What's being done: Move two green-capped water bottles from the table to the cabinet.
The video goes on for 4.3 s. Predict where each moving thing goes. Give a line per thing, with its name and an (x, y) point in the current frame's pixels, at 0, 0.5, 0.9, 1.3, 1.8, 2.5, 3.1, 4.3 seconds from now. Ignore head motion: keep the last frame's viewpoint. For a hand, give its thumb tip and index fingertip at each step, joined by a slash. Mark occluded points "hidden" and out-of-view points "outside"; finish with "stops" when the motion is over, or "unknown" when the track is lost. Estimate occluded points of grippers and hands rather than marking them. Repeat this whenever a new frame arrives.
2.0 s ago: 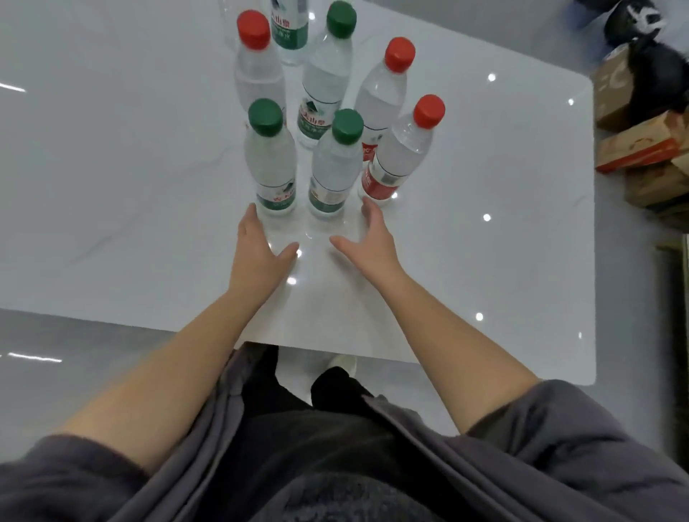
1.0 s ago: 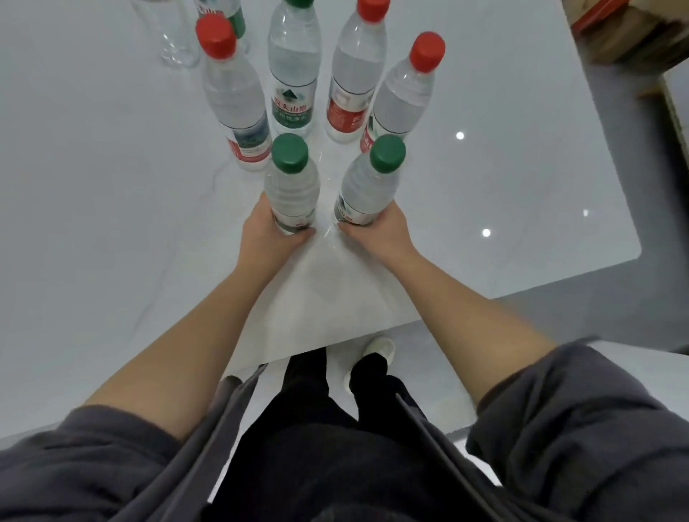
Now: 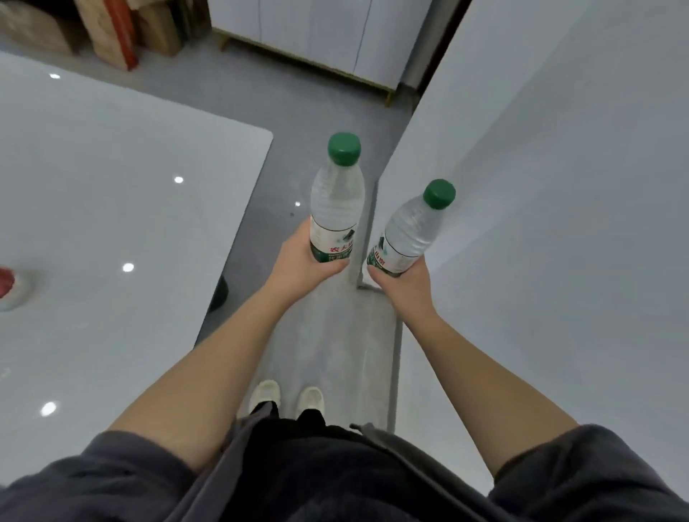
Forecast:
green-capped water bottle: (336, 202) outside hidden hidden outside outside outside outside
green-capped water bottle: (408, 231) outside outside outside outside outside outside outside
left hand: (347, 262)/(333, 229) (459, 47)/outside outside outside outside outside outside outside
right hand: (367, 269)/(389, 247) (527, 37)/outside outside outside outside outside outside outside

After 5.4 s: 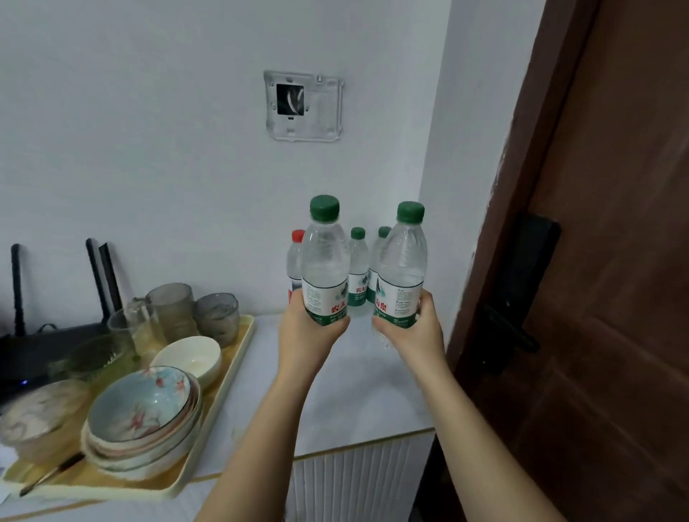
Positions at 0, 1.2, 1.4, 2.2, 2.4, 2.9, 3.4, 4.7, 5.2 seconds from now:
green-capped water bottle: (325, 264) (343, 306) (349, 297) (357, 292) (353, 290) (353, 290) (353, 290) hidden hidden
green-capped water bottle: (402, 269) (392, 291) (390, 283) (390, 276) (392, 278) (392, 278) hidden hidden hidden
left hand: (346, 319)/(324, 295) (364, 337)/(340, 318) (366, 325)/(345, 307) (372, 322)/(350, 300) (365, 330)/(330, 304) (343, 426)/(296, 404) outside unknown
right hand: (371, 318)/(403, 289) (377, 335)/(394, 318) (378, 326)/(396, 313) (383, 318)/(398, 308) (388, 332)/(412, 313) (350, 415)/(347, 367) outside unknown

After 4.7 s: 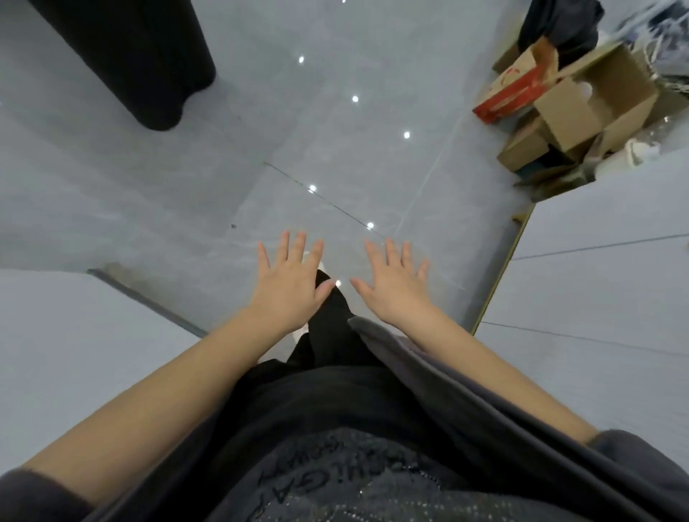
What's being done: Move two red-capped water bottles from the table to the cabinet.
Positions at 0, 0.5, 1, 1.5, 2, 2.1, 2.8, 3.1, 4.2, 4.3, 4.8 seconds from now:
left hand: (333, 274)/(318, 234) (247, 163)/(224, 136) (108, 74)/(84, 49) outside outside outside outside outside outside outside outside
right hand: (354, 273)/(371, 237) (260, 157)/(269, 120) (124, 73)/(133, 35) outside outside outside outside outside outside outside outside

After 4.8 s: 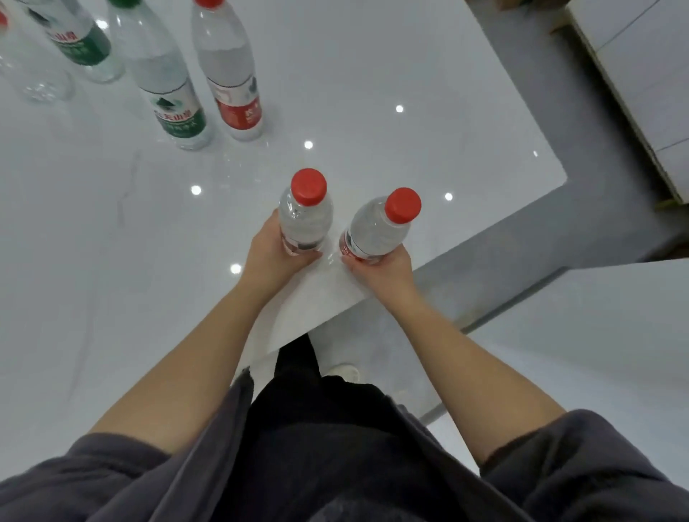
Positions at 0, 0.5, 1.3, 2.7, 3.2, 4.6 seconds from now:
red-capped water bottle with landscape label: (305, 215) (508, 340) hidden hidden hidden outside
red-capped water bottle: (376, 228) (545, 390) outside hidden hidden outside
left hand: (322, 253)/(304, 221) (484, 383)/(481, 346) outside unknown
right hand: (340, 251)/(360, 234) (496, 389)/(515, 380) outside unknown

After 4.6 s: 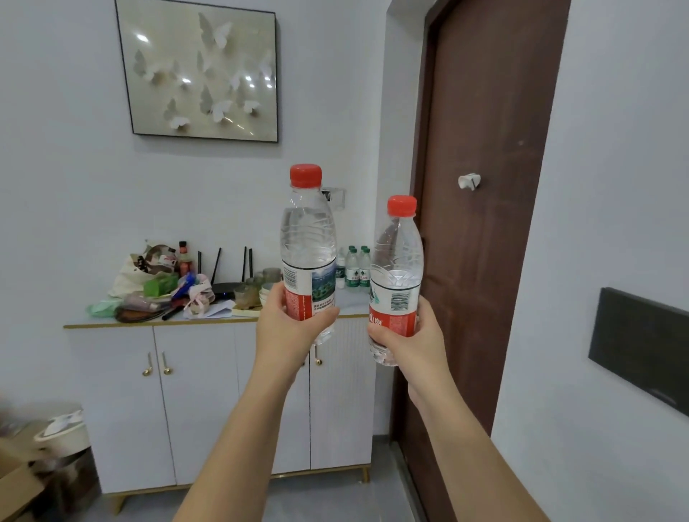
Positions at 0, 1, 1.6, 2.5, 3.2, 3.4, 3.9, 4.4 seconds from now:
red-capped water bottle with landscape label: (309, 255) (327, 234) (323, 237) (330, 271) (328, 274) (329, 270) (328, 268) (328, 264)
red-capped water bottle: (395, 280) (371, 242) (351, 240) (349, 273) (346, 273) (343, 270) (340, 266) (341, 264)
left hand: (337, 310)/(310, 283) (341, 265)/(327, 253) (334, 260)/(323, 252) (336, 290)/(328, 284) (334, 297)/(327, 289) (335, 292)/(326, 285) (333, 288)/(325, 283) (339, 283)/(326, 275)
right hand: (366, 324)/(396, 288) (357, 268)/(371, 251) (341, 259)/(353, 247) (342, 292)/(350, 284) (341, 294)/(350, 286) (339, 290)/(346, 284) (339, 285)/(345, 287) (347, 285)/(357, 284)

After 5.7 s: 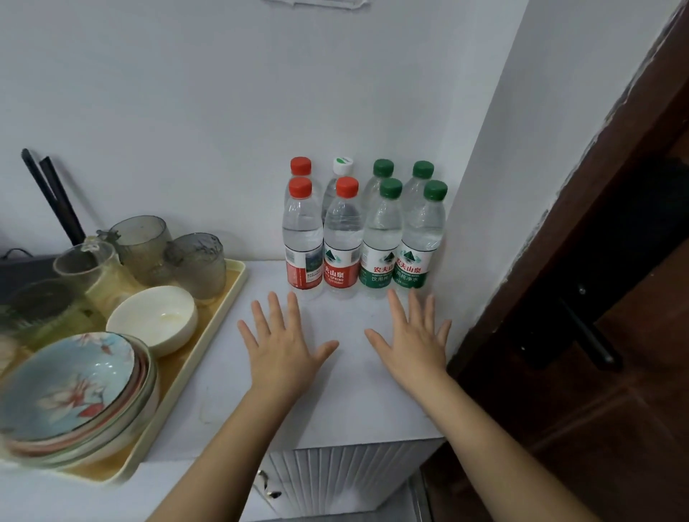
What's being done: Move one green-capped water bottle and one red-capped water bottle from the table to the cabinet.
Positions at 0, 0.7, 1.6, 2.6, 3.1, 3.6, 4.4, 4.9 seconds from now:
left hand: (336, 333)/(286, 288) (309, 465)/(239, 435) outside unknown
right hand: (368, 325)/(395, 285) (319, 426)/(313, 362) outside unknown

